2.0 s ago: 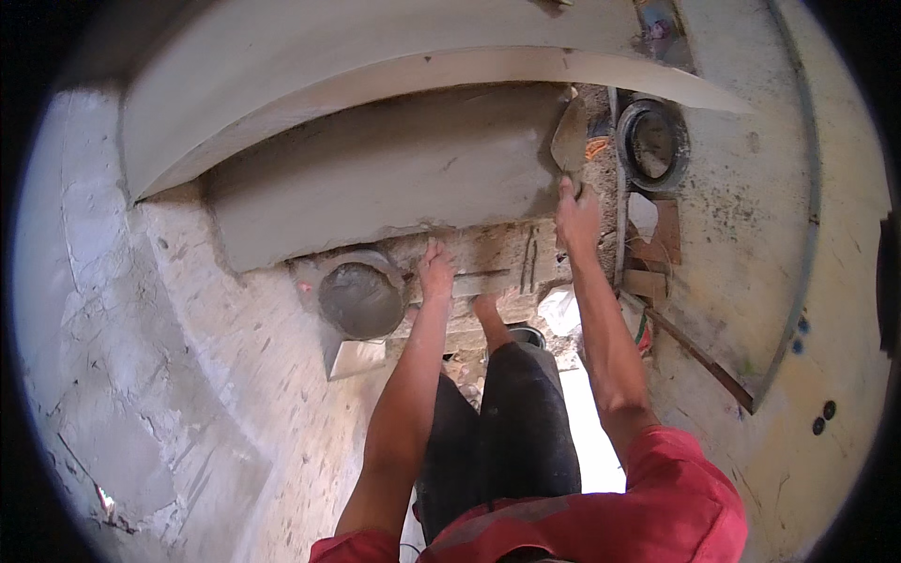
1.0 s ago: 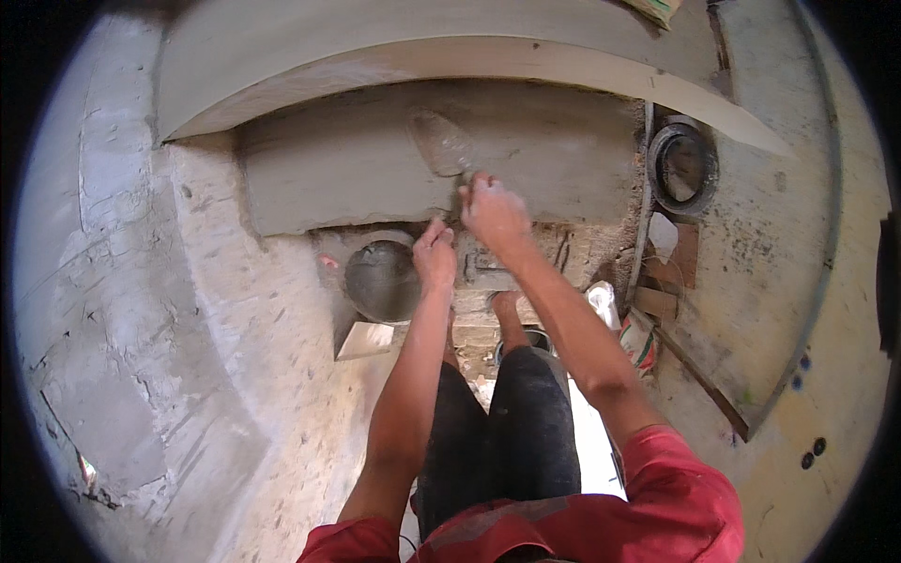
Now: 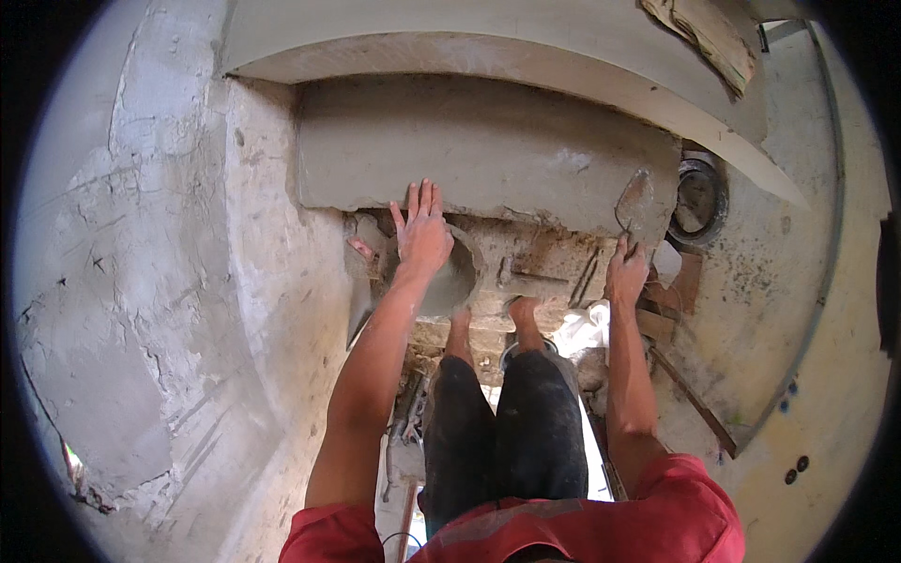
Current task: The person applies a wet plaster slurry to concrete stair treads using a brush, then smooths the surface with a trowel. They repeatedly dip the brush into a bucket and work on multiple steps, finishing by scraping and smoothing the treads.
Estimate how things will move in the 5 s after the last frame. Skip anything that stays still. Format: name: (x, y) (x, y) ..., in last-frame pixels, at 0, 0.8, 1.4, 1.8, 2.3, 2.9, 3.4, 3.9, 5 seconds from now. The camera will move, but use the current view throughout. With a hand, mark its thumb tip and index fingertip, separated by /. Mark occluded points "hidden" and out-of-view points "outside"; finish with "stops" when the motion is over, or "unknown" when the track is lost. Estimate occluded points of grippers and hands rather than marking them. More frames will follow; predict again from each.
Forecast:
pointed metal trowel with wooden handle: (633, 211) (607, 253) (441, 283) (449, 293) stops
black water bucket with yellow handle: (527, 350) (527, 350) (527, 350) (527, 350) (527, 350) (531, 364) (542, 397) (553, 372) (556, 250)
left hand: (441, 225)/(432, 186) (374, 282)/(373, 273) (374, 301)/(371, 288) (418, 294)/(411, 279) (500, 373)/(505, 358) (485, 396)/(490, 383) (486, 407)/(487, 389) (435, 393)/(432, 376) (542, 271)/(542, 248)
right hand: (618, 236)/(628, 241) (596, 281)/(610, 283) (446, 325)/(461, 319) (504, 379)/(511, 376) (515, 388)/(516, 394) (547, 372)/(536, 379) (569, 400)/(559, 410) (592, 379)/(583, 379) (558, 277)/(562, 259)

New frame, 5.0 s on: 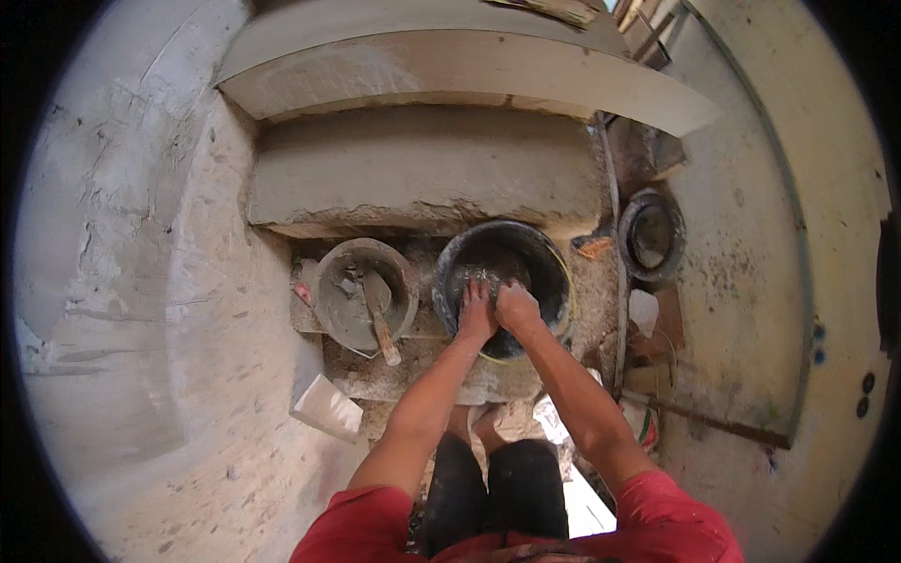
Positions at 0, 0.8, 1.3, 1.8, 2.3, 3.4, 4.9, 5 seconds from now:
black water bucket with yellow handle: (503, 286) (525, 314) (524, 322) (512, 311) (514, 315) (500, 301) (483, 296) (483, 296)
wide brush with yellow handle: hidden (514, 361) (507, 339) (506, 294) (521, 297) (543, 303) (539, 263) (534, 253)
left hand: (490, 308)/(487, 283) (499, 311)/(498, 314) (499, 302)/(497, 302) (492, 303)/(489, 298) (496, 301)/(497, 288) (459, 263)/(443, 245) (326, 483)/(311, 474) (314, 478)/(297, 468)
right hand: (504, 300)/(506, 283) (514, 331)/(525, 327) (515, 352)/(522, 349) (506, 320)/(519, 301) (526, 321)/(535, 306) (532, 307)/(541, 290) (549, 248)/(559, 246) (541, 245)/(551, 229)

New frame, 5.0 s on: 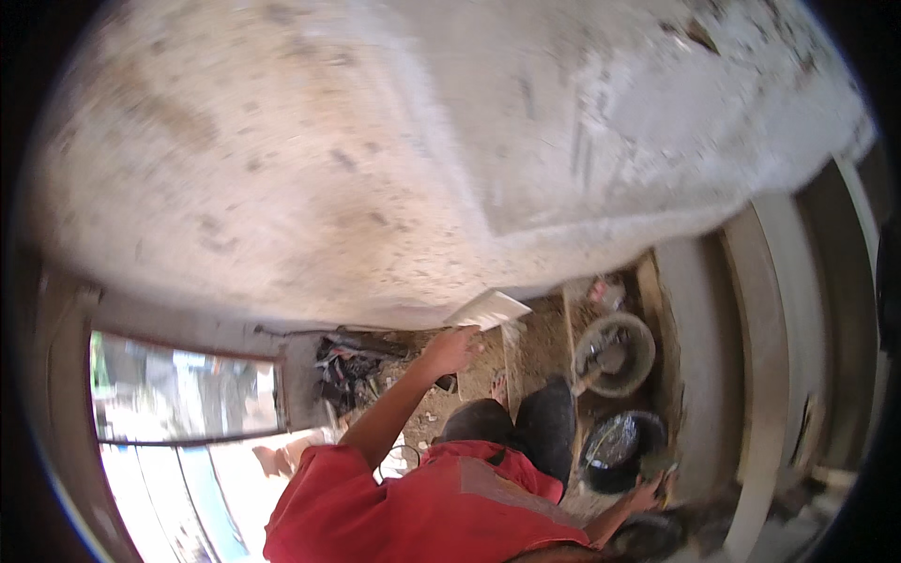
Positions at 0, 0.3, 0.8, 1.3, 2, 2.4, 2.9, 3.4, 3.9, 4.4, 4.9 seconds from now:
wide brush with yellow handle: (653, 470) (670, 452) (710, 401) (763, 299) outside (787, 42) (784, 36) (757, 308) (626, 477) (624, 484) (770, 342)
left hand: (479, 348)/(478, 327) (493, 430)/(483, 418) (506, 442)/(498, 431) (467, 133)/(450, 81) outside outside outside outside (517, 239)/(525, 191) (516, 414)/(508, 376) (520, 378)/(526, 344)
right hand: (659, 474)/(669, 478) (673, 440)/(674, 443) (701, 438)/(713, 433) (782, 306)/(780, 296) (729, 10)/(740, 1) (796, 51)/(801, 51) (809, 58)/(808, 54) (760, 308)/(759, 306) (630, 468)/(627, 473) (623, 479)/(623, 481) (784, 354)/(782, 351)

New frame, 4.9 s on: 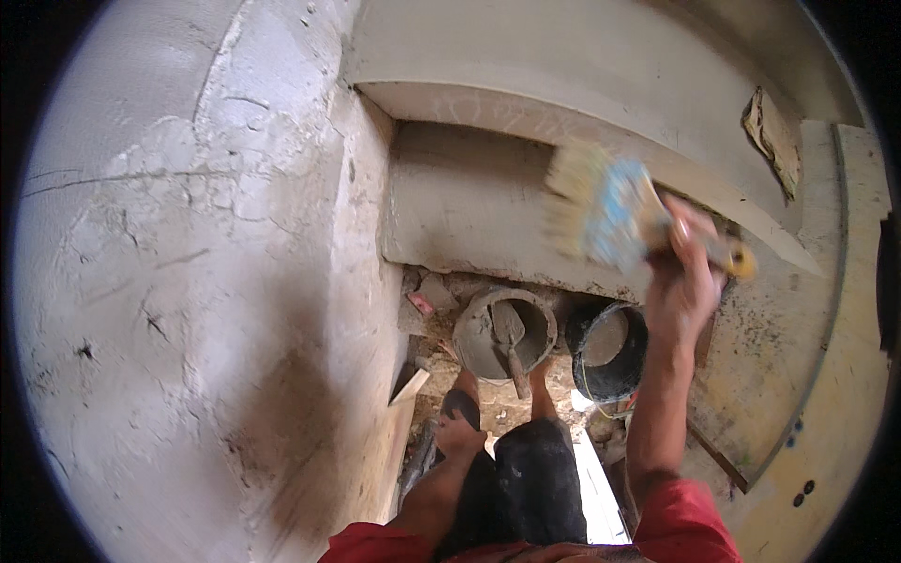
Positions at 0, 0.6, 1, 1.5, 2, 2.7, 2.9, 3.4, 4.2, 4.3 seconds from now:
wide brush with yellow handle: (641, 222) (821, 255) (701, 167) (791, 210) (765, 185) (646, 109) (761, 189) (665, 135) (787, 209) (767, 200)
right hand: (685, 224)/(671, 203) (826, 244)/(829, 237) (700, 196)/(712, 165) (786, 217)/(791, 208) (783, 178)/(772, 180) (655, 148)/(665, 133) (780, 179)/(771, 180) (672, 163)/(682, 144) (791, 228)/(795, 225) (773, 215)/(779, 205)

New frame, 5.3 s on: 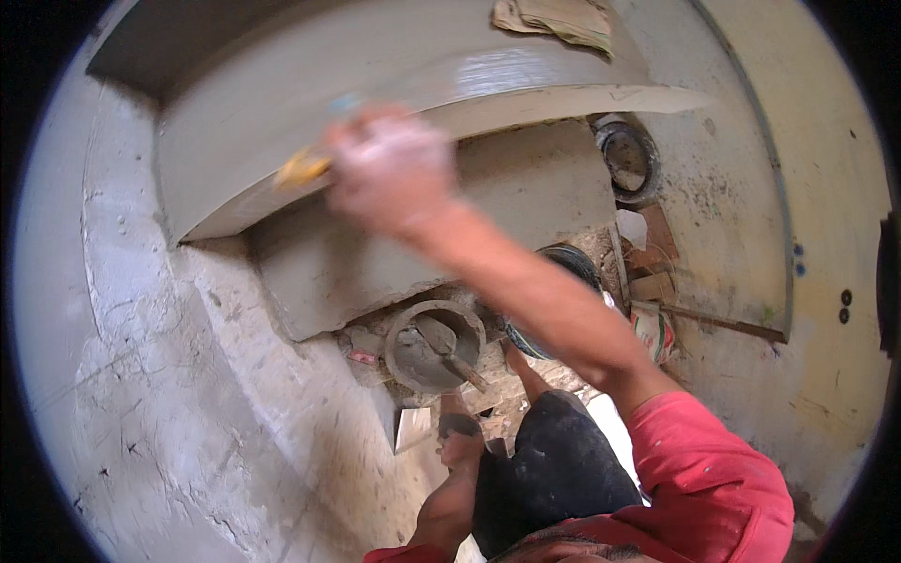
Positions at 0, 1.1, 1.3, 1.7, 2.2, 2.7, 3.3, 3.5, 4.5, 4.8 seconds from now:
wide brush with yellow handle: (324, 144) (575, 297) (587, 251) (336, 287) (586, 175) (366, 213) (427, 194) (316, 232) (545, 294) (560, 286)
left hand: (479, 434)/(450, 435) (488, 437)/(459, 435) (486, 437)/(457, 434) (482, 438)/(454, 436) (483, 438)/(455, 437) (482, 439)/(455, 435) (478, 439)/(451, 434) (481, 441)/(452, 435) (337, 281)/(317, 262) (320, 271)/(308, 251)
right hand: (356, 169)/(351, 139) (570, 298)/(571, 294) (575, 265)/(579, 254) (350, 301)/(346, 285) (571, 190)/(575, 180) (357, 219)/(357, 219) (436, 200)/(430, 188) (327, 234)/(329, 225) (538, 299)/(542, 292) (563, 293)/(564, 284)

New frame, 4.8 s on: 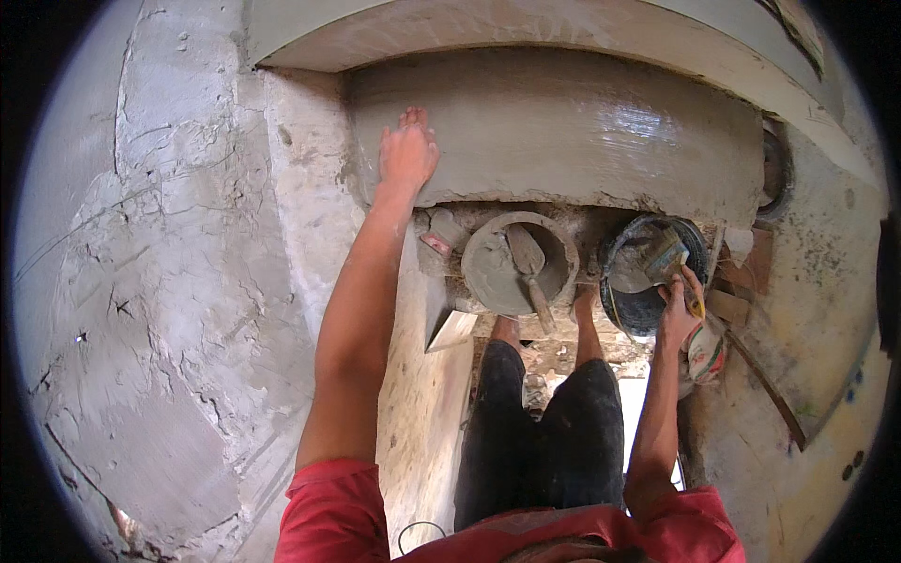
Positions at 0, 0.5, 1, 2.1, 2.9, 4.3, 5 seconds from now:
wide brush with yellow handle: (674, 263) (564, 95) (555, 95) (590, 75) (621, 210) (727, 188) (513, 164)
left hand: (427, 136)/(419, 111) (425, 126)/(422, 90) (444, 99)/(442, 64) (458, 19)/(470, 10) (467, 7)/(488, 7) outside/(486, 9) outside
right hand: (674, 273)/(678, 264) (572, 81)/(576, 78) (562, 107)/(562, 86) (591, 88)/(593, 84) (616, 237)/(626, 221) (727, 184)/(723, 182) (524, 189)/(529, 170)

